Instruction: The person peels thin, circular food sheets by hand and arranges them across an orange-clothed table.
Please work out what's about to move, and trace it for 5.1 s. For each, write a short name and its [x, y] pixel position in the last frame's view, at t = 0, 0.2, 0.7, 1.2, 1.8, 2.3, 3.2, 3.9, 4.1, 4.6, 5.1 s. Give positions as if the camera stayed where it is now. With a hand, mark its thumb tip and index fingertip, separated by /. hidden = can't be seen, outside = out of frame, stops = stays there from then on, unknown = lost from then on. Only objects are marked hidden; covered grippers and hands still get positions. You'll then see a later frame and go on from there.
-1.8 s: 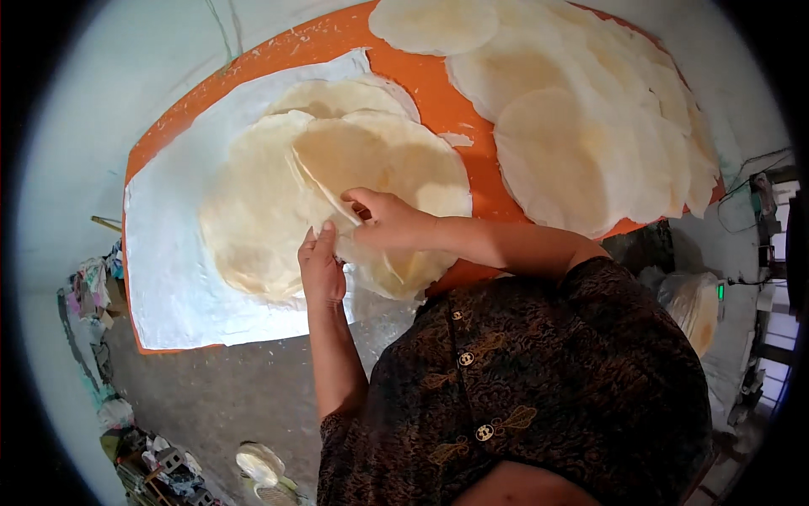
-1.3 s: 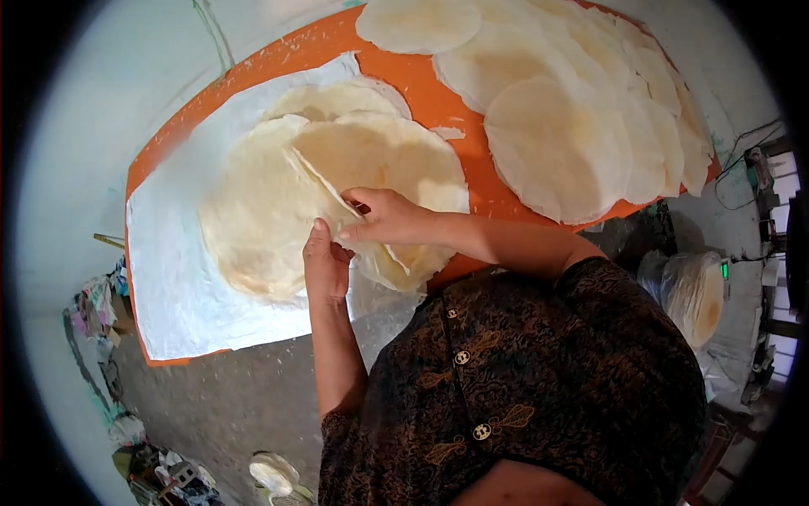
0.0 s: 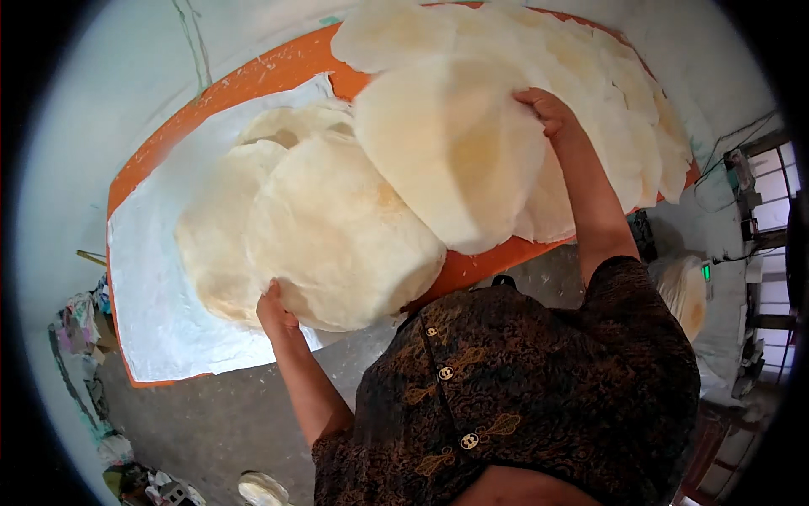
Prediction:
thin bunch of round food sheets: [341, 234] [346, 235] [347, 233] [350, 234] [364, 230] [329, 235] [309, 215] hidden hidden hidden hidden
stack of round food sheets: [217, 234] [217, 234] [217, 234] [217, 234] [217, 234] [217, 234] [217, 234] [259, 227] [262, 227] [298, 258] [294, 261]
thin round food sheet: [449, 152] [470, 129] [428, 17] [421, 87] stops
thin round food sheet: [341, 230] [347, 230] [346, 231] [350, 230] [366, 213] [361, 200] [501, 178] stops
thin round food sheet: hidden hidden hidden hidden hidden hidden hidden [259, 224] [262, 222] [297, 252] [292, 252]
left hand: [274, 279]/[276, 276] [279, 280]/[281, 278] [275, 281]/[281, 278] [289, 277]/[291, 261] [335, 258]/[335, 242] [276, 269]/[277, 265] [236, 228]/[242, 235] [215, 285]/[213, 289] [215, 278]/[221, 275] [281, 317]/[276, 307] [280, 317]/[279, 296]
right hand: [511, 92]/[504, 96] [515, 67]/[508, 72] [504, 23]/[517, 8] [387, 202]/[388, 184] [348, 258]/[333, 237] [378, 177]/[371, 171] [574, 149]/[577, 142] [546, 136]/[562, 123] [525, 142]/[532, 128] [340, 326]/[298, 283] [319, 303]/[306, 283]

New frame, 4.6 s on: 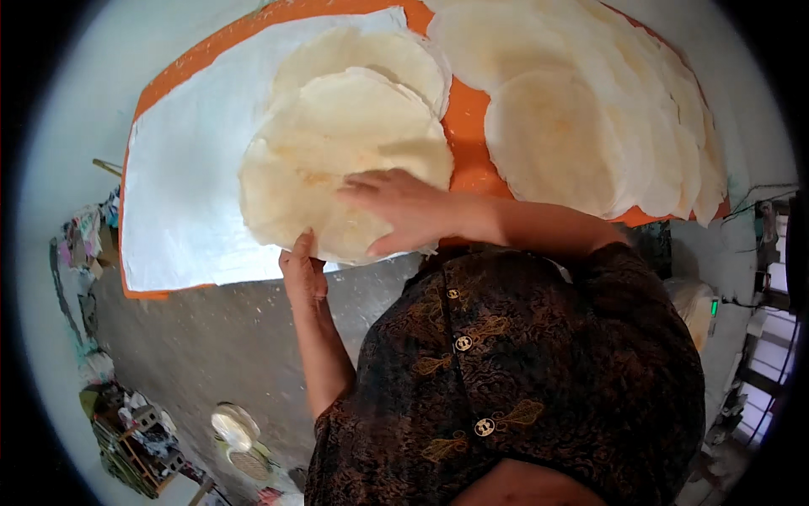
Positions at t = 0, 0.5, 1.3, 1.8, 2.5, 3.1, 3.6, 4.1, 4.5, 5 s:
stack of round food sheets: [344, 167] [340, 165] [354, 165] [378, 157] [357, 184] [377, 156] [543, 24] [611, 148] [628, 147] [621, 153]
thin round food sheet: [344, 162] [351, 152] [358, 154] [374, 148] [368, 131] [659, 118] [657, 158] [673, 162] stops
thin round food sheet: hidden hidden hidden hidden hidden [367, 157] [484, 14] [603, 145] [627, 144] [631, 141]
left hand: [309, 228]/[303, 219] [310, 224]/[312, 205] [333, 234]/[319, 208] [355, 235]/[347, 218] [306, 219]/[317, 216] [334, 226]/[331, 221] outside [530, 128]/[525, 123] [543, 136]/[545, 134] [570, 165]/[555, 150]
right hand: [376, 246]/[342, 190] [359, 215]/[349, 193] [362, 223]/[358, 196] [357, 209]/[353, 192] [375, 111]/[368, 111] [686, 171]/[684, 169] [670, 201]/[664, 200] [671, 183]/[675, 173] [578, 191]/[575, 163] [596, 178]/[589, 179]

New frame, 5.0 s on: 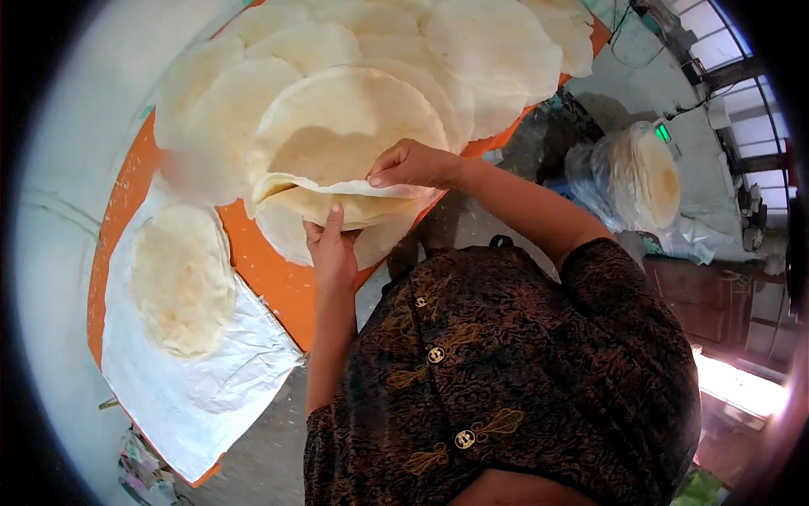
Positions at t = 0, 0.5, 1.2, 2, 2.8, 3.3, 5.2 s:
stack of round food sheets: [350, 158] [333, 192] [328, 180] [357, 126] [357, 139] [323, 177] [357, 144]
thin round food sheet: [350, 133] [355, 73] outside outside stops
thin round food sheet: hidden hidden [329, 177] [354, 120] [355, 132] outside hidden
thin round food sheet: hidden hidden hidden hidden hidden [329, 163] [355, 125]
left hand: [336, 204]/[323, 192] [308, 239]/[303, 232] [298, 235]/[295, 231] [356, 181]/[335, 176] [357, 202]/[345, 199] [344, 252]/[346, 245] [375, 205]/[359, 196]
right hand: [375, 184]/[374, 187] [355, 68]/[367, 71] outside [397, 174]/[358, 148] [380, 176]/[367, 170] outside [398, 166]/[379, 162]

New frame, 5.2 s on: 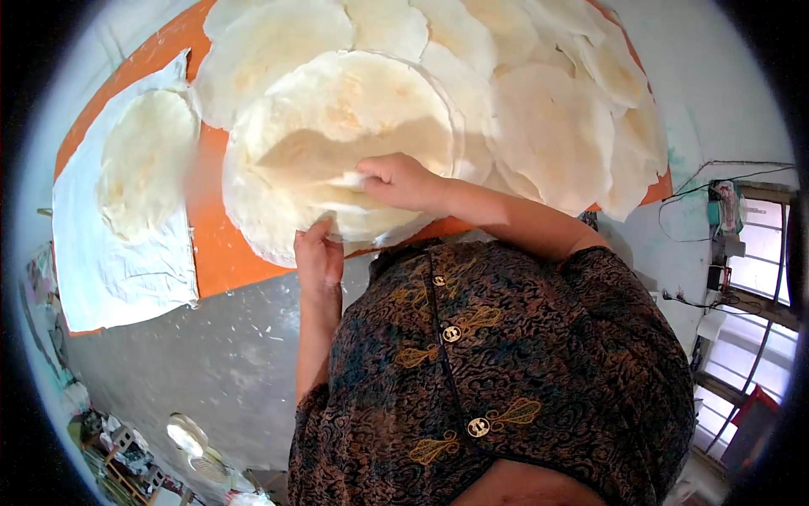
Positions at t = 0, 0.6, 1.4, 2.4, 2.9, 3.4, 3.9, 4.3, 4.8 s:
stack of round food sheets: [348, 149] [322, 179] [350, 155] [343, 139] [344, 141] [341, 144] [343, 145] [355, 147] [360, 106]
thin round food sheet: [348, 137] [326, 36] [491, 3] stops
thin round food sheet: hidden [332, 170] [372, 135] [341, 126] [339, 128] [334, 126] [338, 128] [380, 133] [492, 43]
left hand: [327, 216]/[321, 197] [302, 241]/[311, 235] [317, 232]/[305, 207] [329, 212]/[319, 188] [322, 204]/[327, 188] [316, 196]/[328, 185] [323, 191]/[321, 179] [316, 203]/[318, 195] [282, 171]/[260, 116]
right hand: [367, 198]/[355, 180] outside [369, 226]/[337, 177] [357, 206]/[343, 184] [359, 206]/[347, 180] [364, 206]/[343, 175] [348, 206]/[339, 178] [327, 210]/[329, 196] [508, 12]/outside

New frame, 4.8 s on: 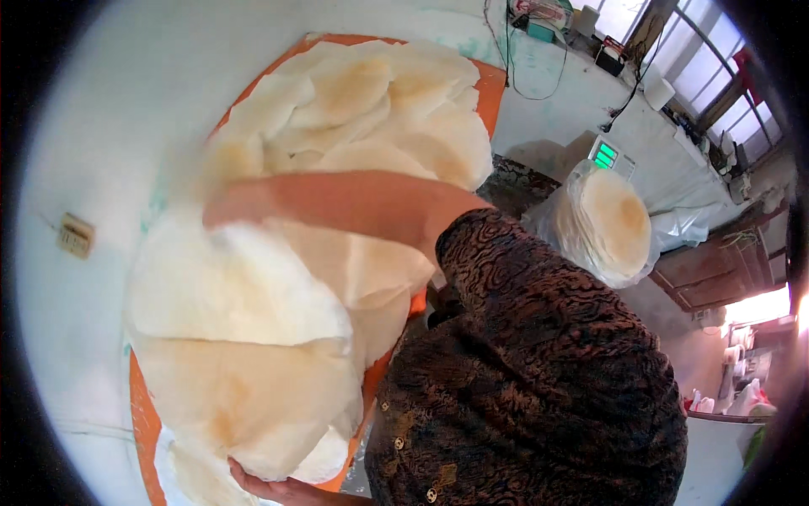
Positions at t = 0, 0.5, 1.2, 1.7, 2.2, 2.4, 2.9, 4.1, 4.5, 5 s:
stack of round food sheets: [247, 395] [319, 313] [301, 270] [281, 144] [395, 97] [411, 99] [422, 39] hidden hidden hidden
stack of round food sheets: [202, 483] [202, 483] [202, 483] [202, 483] [202, 483] [202, 483] [202, 483] [202, 483] [202, 483] [215, 494]
thin round food sheet: [234, 281] [417, 104] [423, 44] [444, 87] [441, 84] [441, 84] [441, 84] [441, 84] hidden hidden
left hand: [254, 468]/[222, 449] [232, 356]/[215, 330] [205, 285]/[208, 266] [194, 93]/[204, 96] [336, 80]/[331, 84] [347, 95]/[350, 96] [319, 58]/[338, 37] [418, 463]/[413, 459] outside outside
right hand: [220, 229]/[208, 224] [461, 85]/[459, 81] [473, 61]/[476, 58] [468, 111]/[470, 106] [444, 72]/[448, 60] [432, 84]/[429, 70] [478, 22]/[468, 12] [307, 325]/[303, 319] [243, 456]/[249, 451] [226, 453]/[233, 450]

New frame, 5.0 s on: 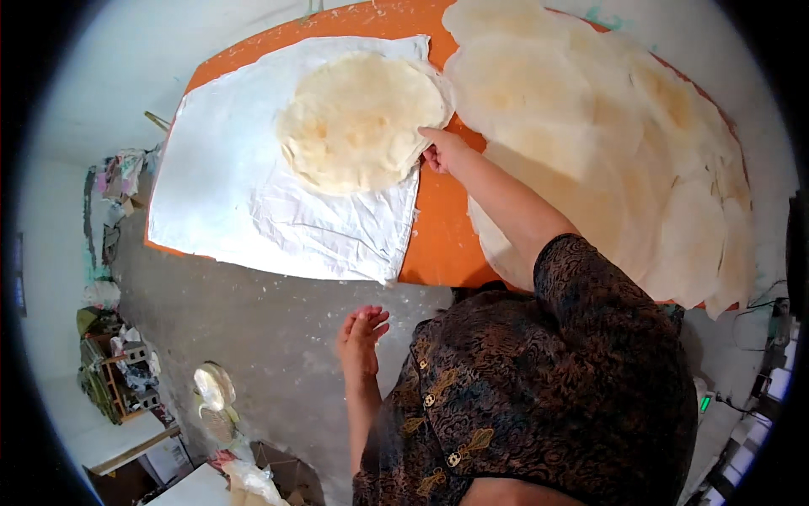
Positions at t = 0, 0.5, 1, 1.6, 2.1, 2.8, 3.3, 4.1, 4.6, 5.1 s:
stack of round food sheets: [362, 123] [367, 173] [350, 174] [353, 175] [356, 179] [344, 191] [360, 175] [377, 182] [381, 184] [367, 176]
thin round food sheet: [362, 120] [366, 170] [348, 166] [350, 168] [353, 168] [338, 162] [357, 161] [499, 113] outside [434, 24]
left hand: [362, 314]/[371, 309] [293, 206]/[322, 188] [326, 198]/[332, 187] [325, 207]/[334, 199] [328, 217]/[332, 205] [306, 200]/[332, 195] [330, 208]/[335, 196] [318, 209]/[322, 208] [315, 213]/[318, 213] [290, 201]/[323, 192]
right hand: [418, 130]/[425, 138] [390, 247]/[393, 258] [345, 216]/[354, 206] [332, 218]/[340, 206] [356, 196]/[359, 197] [362, 169]/[364, 166] [338, 205]/[340, 199] [586, 79]/[589, 79] outside [369, 170]/[379, 145]

